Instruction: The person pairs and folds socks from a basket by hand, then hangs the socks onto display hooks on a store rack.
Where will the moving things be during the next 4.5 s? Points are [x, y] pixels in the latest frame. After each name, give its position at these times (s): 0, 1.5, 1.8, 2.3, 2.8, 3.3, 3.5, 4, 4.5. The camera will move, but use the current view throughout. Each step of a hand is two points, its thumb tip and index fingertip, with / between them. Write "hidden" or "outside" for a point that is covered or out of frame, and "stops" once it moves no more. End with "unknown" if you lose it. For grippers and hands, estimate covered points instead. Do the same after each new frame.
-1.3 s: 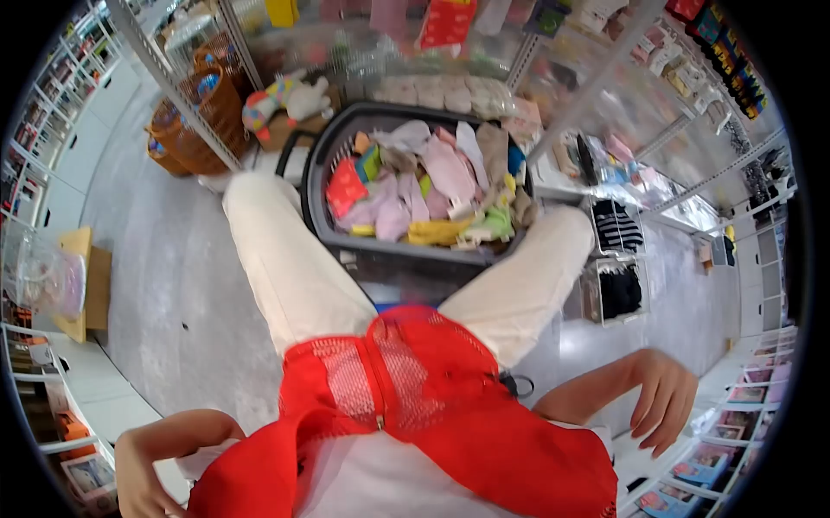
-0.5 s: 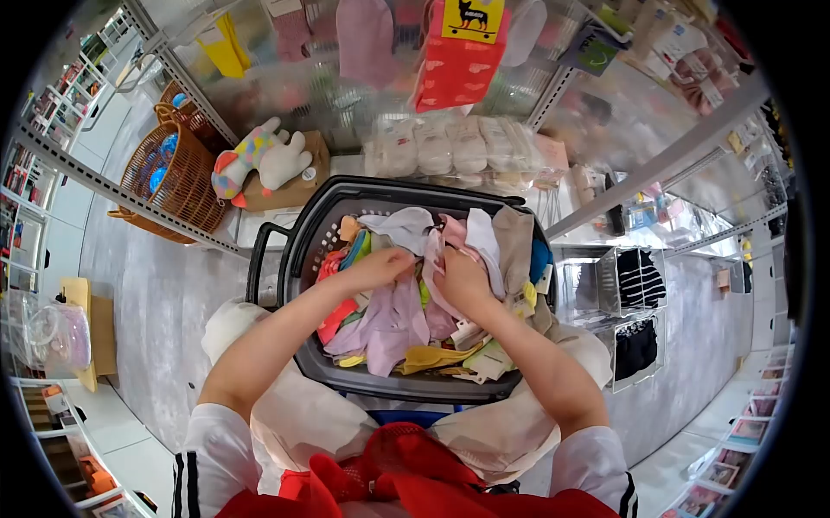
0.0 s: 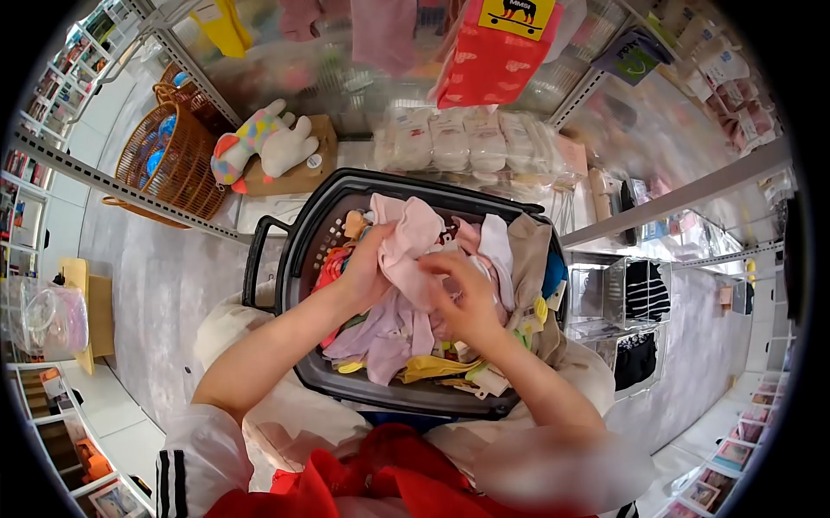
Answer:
red heart socks with yellow tag: [493, 49] [507, 73] [558, 184] [468, 302] stops
pale pink ankle socks: [409, 249] [413, 321] [411, 326] [412, 316] stops
pale pink ankle socks: hidden [487, 50] [487, 50] [487, 50] [511, 69] [553, 79] [574, 121] [460, 246] [433, 264]
left hand: [392, 221]/[425, 223] [407, 316]/[411, 302] [405, 312]/[412, 300] [396, 173]/[396, 146] [501, 24]/[471, 13] [552, 43]/[542, 42] [579, 58]/[568, 59] [444, 207]/[461, 194] [420, 222]/[429, 240]
right hand: [429, 293]/[426, 266] [563, 55]/[563, 49] [621, 172]/[624, 146] [486, 271]/[491, 245] [507, 263]/[514, 244] [516, 256]/[519, 240] [515, 258]/[516, 238] [546, 239]/[512, 224] [463, 215]/[461, 227]

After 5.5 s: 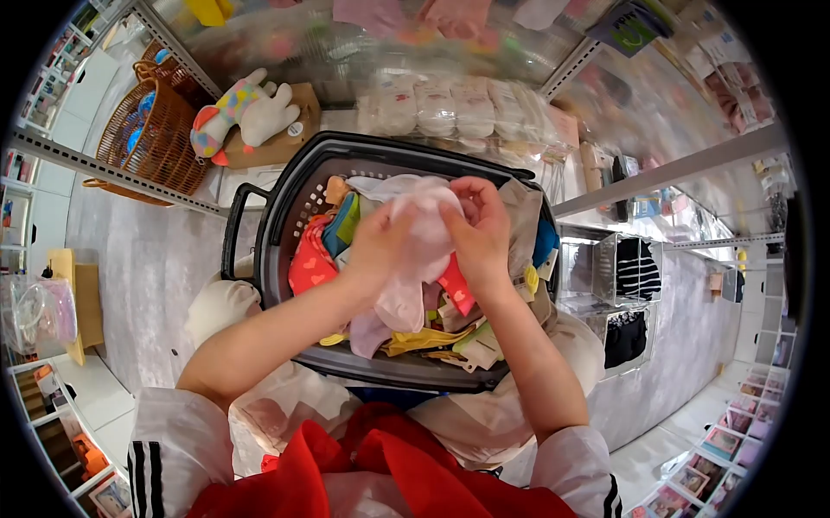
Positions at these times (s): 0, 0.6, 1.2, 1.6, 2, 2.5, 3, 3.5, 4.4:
pale pink ankle socks: [421, 229] [312, 205] [301, 207] [302, 214] [328, 185] [408, 221] [433, 197] [420, 188] [425, 167]
left hand: [410, 207]/[421, 205] [301, 193]/[292, 188] [293, 196]/[290, 191] [294, 205]/[291, 197] [313, 189]/[311, 175] [404, 180]/[404, 180] [418, 201]/[422, 201] [387, 212]/[397, 204] [387, 203]/[388, 179]
right hand: [446, 205]/[456, 189] [536, 238]/[555, 235] [526, 219]/[549, 213] [525, 225]/[551, 218] [526, 208]/[550, 199] [425, 198]/[427, 187] [478, 159]/[460, 153] stops

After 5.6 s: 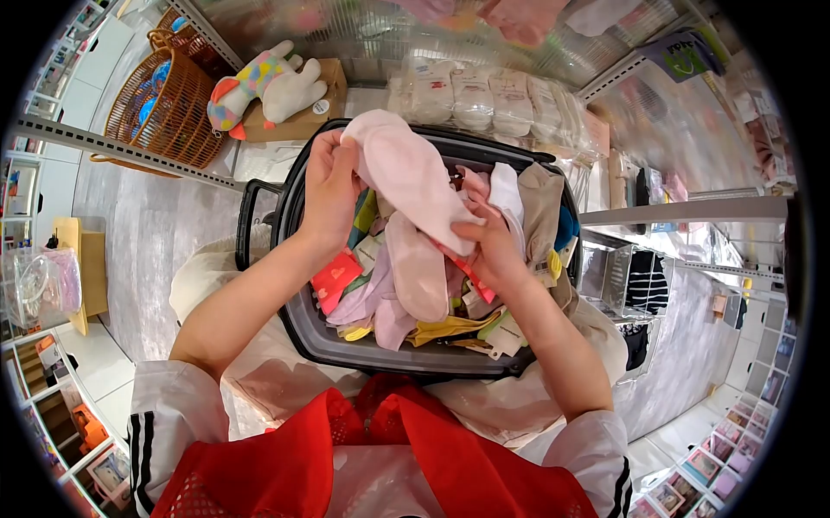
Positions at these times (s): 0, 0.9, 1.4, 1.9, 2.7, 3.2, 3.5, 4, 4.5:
pale pink ankle socks: [409, 179] [434, 213] [440, 217] [432, 222] [434, 245] [425, 222] [413, 203] [402, 183] [417, 193]
left hand: [351, 134]/[357, 138] [439, 222]/[441, 188] [432, 203]/[441, 191] [431, 207]/[432, 200] [440, 241]/[443, 224] [422, 201]/[424, 205] [381, 161]/[406, 168] [336, 135]/[363, 131] [383, 158]/[402, 163]
right hand: [455, 224]/[454, 202] [453, 209]/[453, 204] [461, 198]/[465, 195] [459, 204]/[454, 195] [455, 209]/[454, 205] [443, 208]/[436, 209] [431, 221]/[423, 222] [442, 209]/[431, 198] [462, 212]/[444, 194]

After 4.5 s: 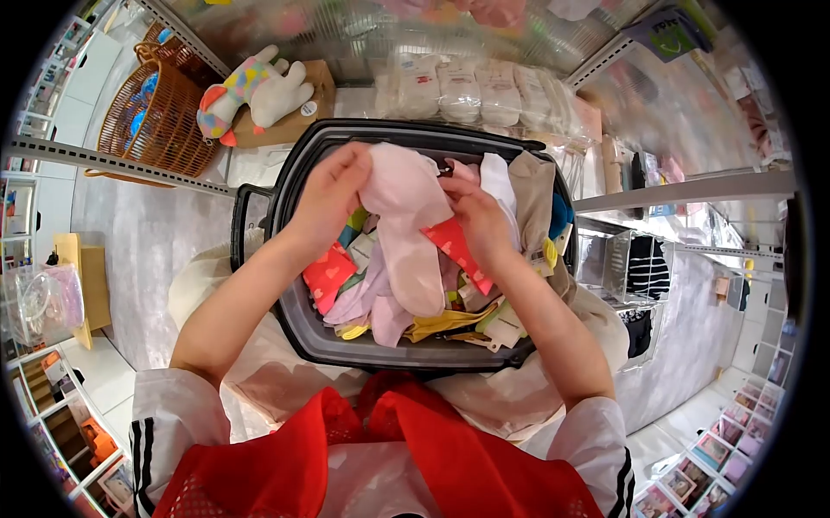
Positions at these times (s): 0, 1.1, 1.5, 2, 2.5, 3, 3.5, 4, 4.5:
pale pink ankle socks: [403, 188] [511, 164] [547, 155] [570, 144] [571, 149] [579, 157] [600, 164] [622, 163] [604, 160]
left hand: [365, 154]/[385, 158] [409, 201]/[403, 201] [410, 205]/[406, 207] [404, 197]/[403, 204] unknown
right hand: [451, 204]/[432, 187] [550, 135]/[549, 132] [601, 123]/[594, 116] [622, 122]/[612, 117] [631, 123]/[622, 117] [631, 125]/[631, 124] [647, 127]/[648, 123] [677, 134]/[674, 129] [665, 126]/[663, 122]

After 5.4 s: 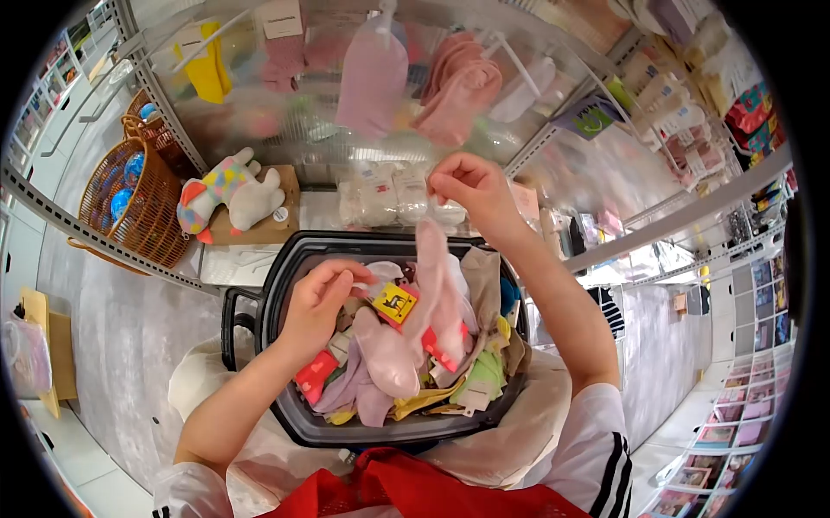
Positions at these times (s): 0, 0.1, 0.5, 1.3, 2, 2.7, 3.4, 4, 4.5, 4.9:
pale pink ankle socks: [433, 278] [417, 276] [413, 280] [386, 306] [377, 278] [400, 306] [427, 312] [398, 306] [394, 327] [397, 341]
white ankle socks: [523, 91] [523, 91] [523, 91] [523, 91] [523, 91] [523, 91] [523, 91] [523, 91] [525, 91] [540, 104]
left hand: [348, 272]/[366, 274] [344, 259]/[361, 263] [315, 233]/[335, 241] [372, 281]/[387, 277] [352, 264]/[384, 260] [388, 304]/[401, 295] [414, 333]/[407, 320] [409, 326]/[397, 277] [384, 322]/[400, 304] [394, 340]/[416, 322]
right hand: [434, 187]/[431, 180] [414, 183]/[412, 186] [405, 234]/[415, 216] [450, 303]/[446, 281] [406, 303]/[413, 302] [424, 313]/[415, 301] [477, 278]/[458, 277] [413, 341]/[408, 321] [548, 68]/[549, 64] [579, 60]/[572, 56]

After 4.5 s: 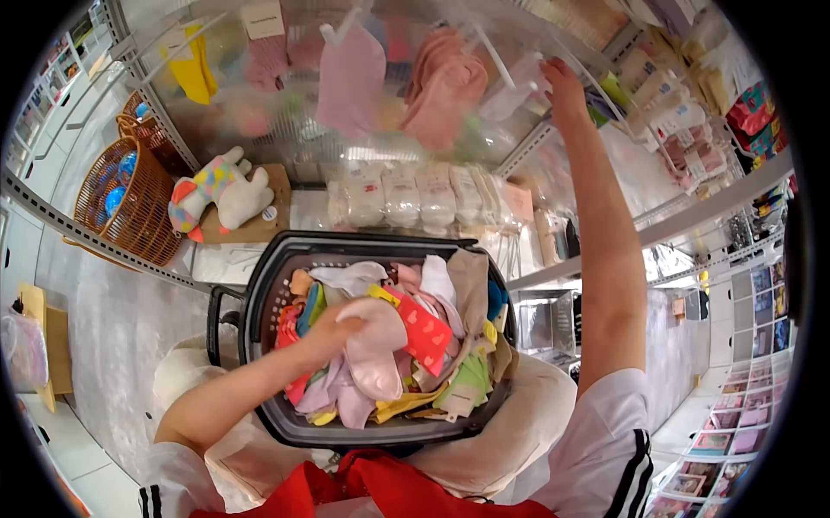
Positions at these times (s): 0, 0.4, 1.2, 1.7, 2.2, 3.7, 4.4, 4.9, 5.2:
white ankle socks: [515, 88] [530, 101] [388, 363] [372, 324] [383, 345] [391, 356] [394, 327] [391, 333] [407, 343]
left hand: [361, 325]/[379, 307] [372, 343]/[395, 326] [379, 332]/[386, 293] [361, 296]/[376, 304] [380, 327]/[380, 299] [382, 347]/[384, 344] [374, 314]/[377, 309] [374, 317]/[376, 308] [396, 357]/[393, 341]
right hand: [539, 64]/[540, 60] [571, 55]/[564, 51] [426, 298]/[415, 299] [393, 288]/[385, 292] [410, 312]/[406, 307] [410, 300]/[414, 309] [437, 275]/[435, 280] [419, 291]/[424, 285] [435, 284]/[443, 274]

